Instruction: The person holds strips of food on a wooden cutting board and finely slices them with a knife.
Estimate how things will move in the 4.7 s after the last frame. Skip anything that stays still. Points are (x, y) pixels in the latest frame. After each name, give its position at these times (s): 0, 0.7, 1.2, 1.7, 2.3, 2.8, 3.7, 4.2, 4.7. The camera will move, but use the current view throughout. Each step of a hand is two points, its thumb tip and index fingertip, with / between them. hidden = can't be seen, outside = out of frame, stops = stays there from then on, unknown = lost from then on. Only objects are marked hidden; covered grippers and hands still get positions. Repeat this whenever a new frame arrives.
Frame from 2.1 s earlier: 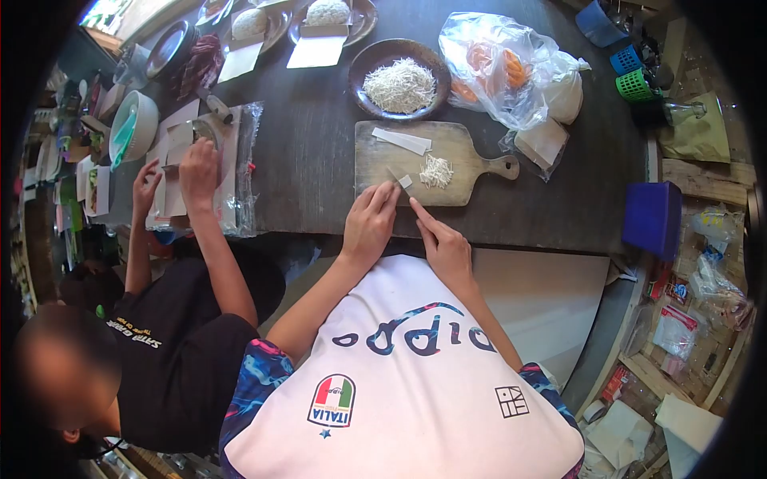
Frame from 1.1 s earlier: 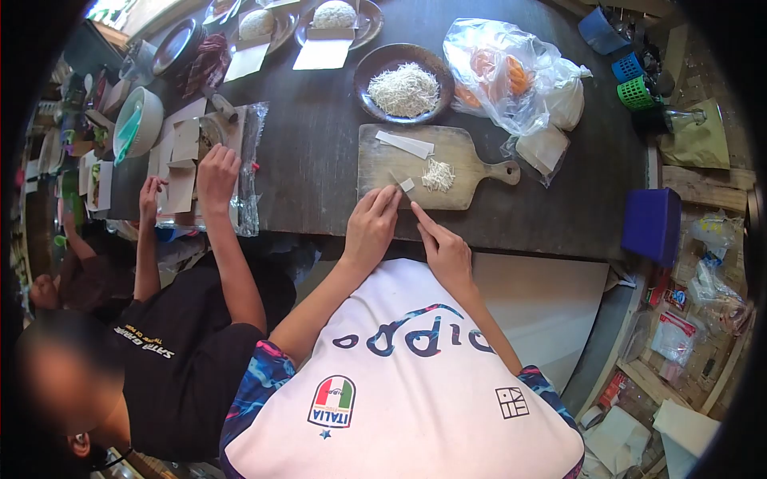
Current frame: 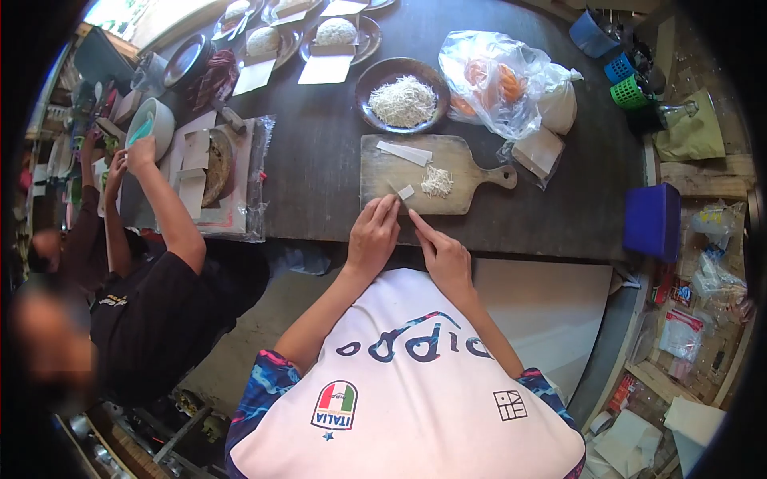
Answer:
small kitchen knife: (401, 200) (399, 199) (402, 203) (399, 199) (403, 204) (421, 202) (406, 218) stops
right hand: (418, 234)/(411, 209) (417, 236)/(411, 212) (419, 238)/(413, 214) (417, 235)/(410, 210) (419, 241)/(412, 214) (434, 238)/(430, 213) (414, 256)/(412, 228) stops

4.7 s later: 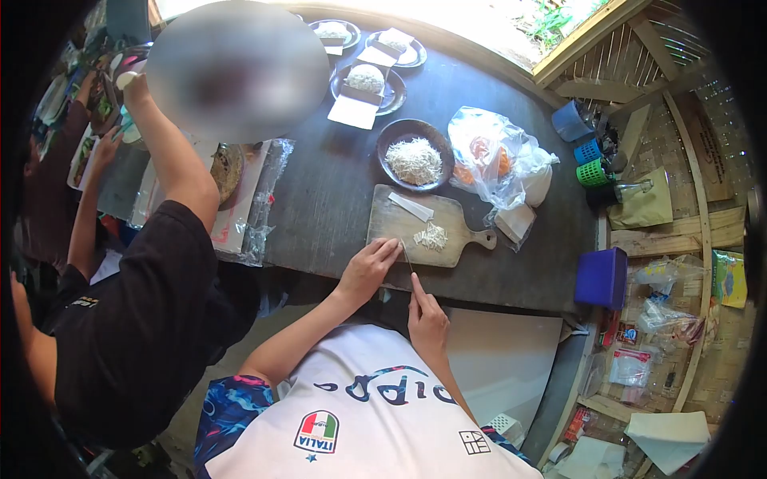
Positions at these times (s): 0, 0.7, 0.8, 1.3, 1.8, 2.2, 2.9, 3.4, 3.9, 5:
small kitchen knife: (409, 260) (406, 258) (401, 243) (401, 240) (405, 256) (404, 257) (408, 266) (407, 263) (402, 250) (400, 253)
right hand: (412, 298)/(414, 273) (408, 292)/(411, 267) (406, 280)/(407, 256) (406, 276)/(407, 250) (410, 294)/(410, 269) (410, 291)/(411, 268) (413, 301)/(413, 276) (408, 297)/(409, 271) (406, 288)/(408, 262) (403, 288)/(405, 263)

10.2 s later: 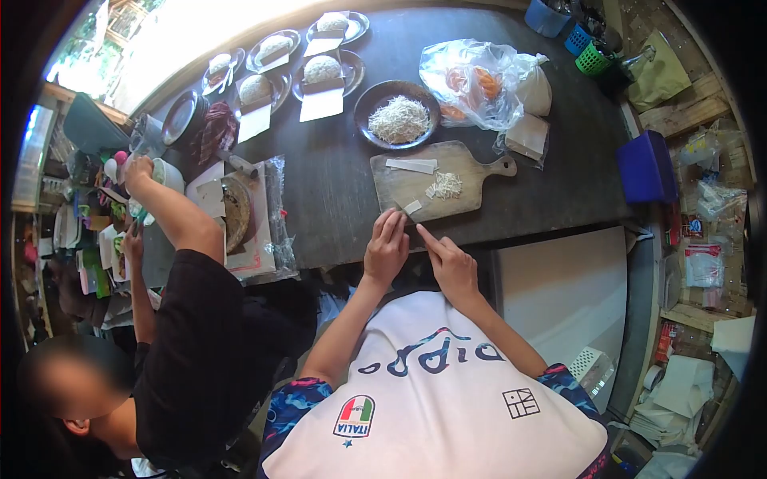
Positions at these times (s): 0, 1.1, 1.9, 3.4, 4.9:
small kitchen knife: (410, 217) (407, 216) (407, 218) (417, 216) (433, 214)
left hand: (402, 235)/(403, 215) (400, 233)/(402, 215) (399, 234)/(402, 217) (394, 232)/(398, 218) (415, 218)/(423, 204)
right hand: (428, 249)/(419, 227) (425, 248)/(416, 225) (425, 252)/(417, 228) (439, 240)/(433, 218) (447, 244)/(442, 224)

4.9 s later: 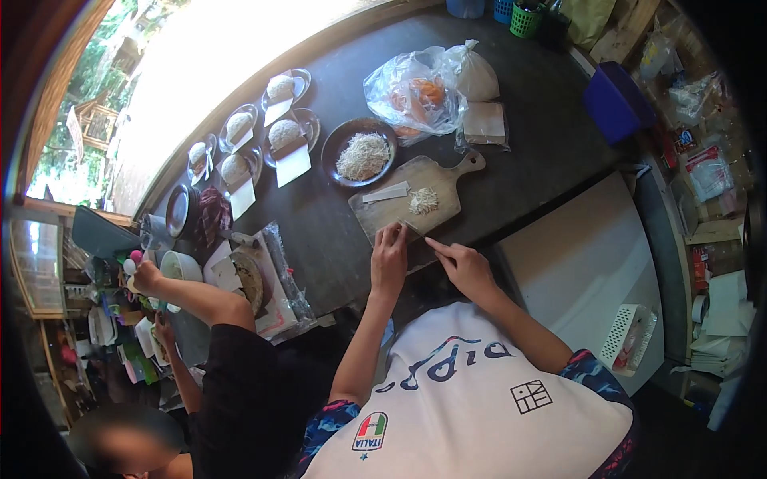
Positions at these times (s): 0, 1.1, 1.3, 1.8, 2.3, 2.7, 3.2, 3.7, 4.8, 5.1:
small kitchen knife: (416, 232) (411, 231) (410, 230) (400, 224) (406, 230) (410, 234) (414, 236) (401, 227) (402, 229) (408, 236)

